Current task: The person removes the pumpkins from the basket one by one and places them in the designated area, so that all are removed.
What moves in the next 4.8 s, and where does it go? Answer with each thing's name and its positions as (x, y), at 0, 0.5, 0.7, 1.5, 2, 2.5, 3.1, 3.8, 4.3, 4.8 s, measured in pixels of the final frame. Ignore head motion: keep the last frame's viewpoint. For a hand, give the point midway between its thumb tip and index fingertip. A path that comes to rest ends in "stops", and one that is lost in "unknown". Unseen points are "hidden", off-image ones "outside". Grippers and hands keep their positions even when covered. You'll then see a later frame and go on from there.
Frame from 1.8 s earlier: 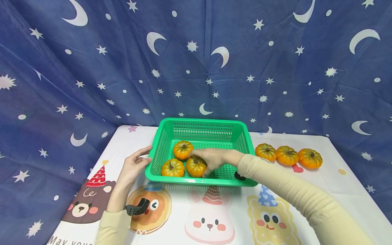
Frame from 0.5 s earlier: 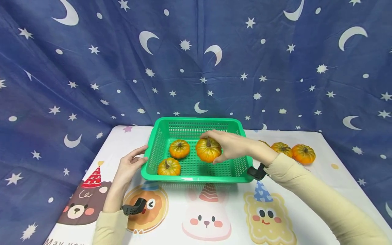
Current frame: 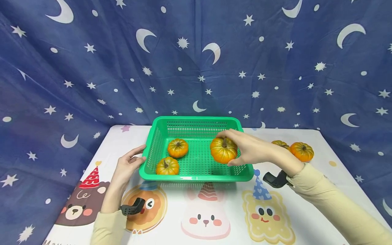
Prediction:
small orange pumpkin: (224, 150) (244, 151) (252, 151) (270, 159) (269, 164) (267, 167) stops
right hand: (222, 152) (242, 152) (250, 152) (267, 159) (266, 165) (264, 167) (264, 167) (266, 165) (269, 152) (260, 143)

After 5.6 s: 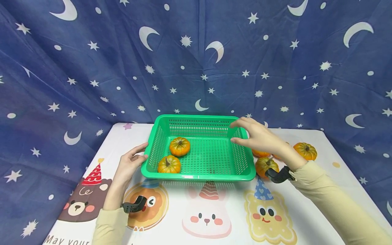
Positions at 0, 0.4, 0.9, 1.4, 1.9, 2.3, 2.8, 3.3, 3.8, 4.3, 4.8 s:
small orange pumpkin: (179, 146) (179, 146) (179, 146) (179, 146) (179, 147) (178, 147) (179, 146) (183, 142) (194, 140) (212, 142) (234, 144)
right hand: (229, 134) (210, 134) (189, 138) (178, 139) (175, 144) (175, 147) (176, 146) (180, 143) (190, 141) (207, 143) (229, 144)

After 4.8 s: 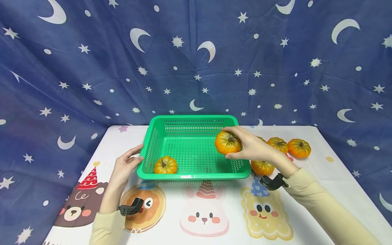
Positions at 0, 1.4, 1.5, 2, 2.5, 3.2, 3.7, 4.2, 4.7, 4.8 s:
small orange pumpkin: (228, 143) (283, 155) (286, 157) (287, 161) (286, 163) stops
right hand: (223, 143) (279, 154) (281, 155) (283, 159) (282, 162) unknown

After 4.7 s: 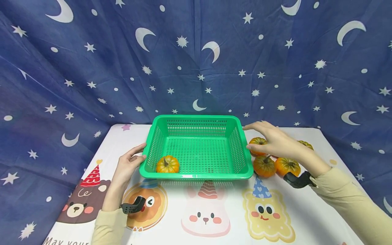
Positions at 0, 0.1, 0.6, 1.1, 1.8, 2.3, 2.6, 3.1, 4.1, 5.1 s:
small orange pumpkin: (167, 165) (167, 165) (167, 165) (167, 165) (167, 165) (166, 166) (166, 166) (170, 162) (208, 148) (279, 152)
right hand: (244, 138) (237, 138) (204, 142) (179, 151) (167, 165) (165, 169) (167, 169) (169, 164) (206, 150) (276, 152)

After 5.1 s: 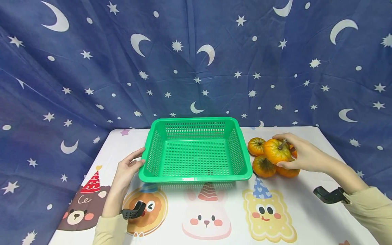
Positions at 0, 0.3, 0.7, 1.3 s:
small orange pumpkin: (277, 151) (298, 156) (314, 160) (312, 166)
right hand: (273, 152) (294, 155) (312, 160) (310, 167)

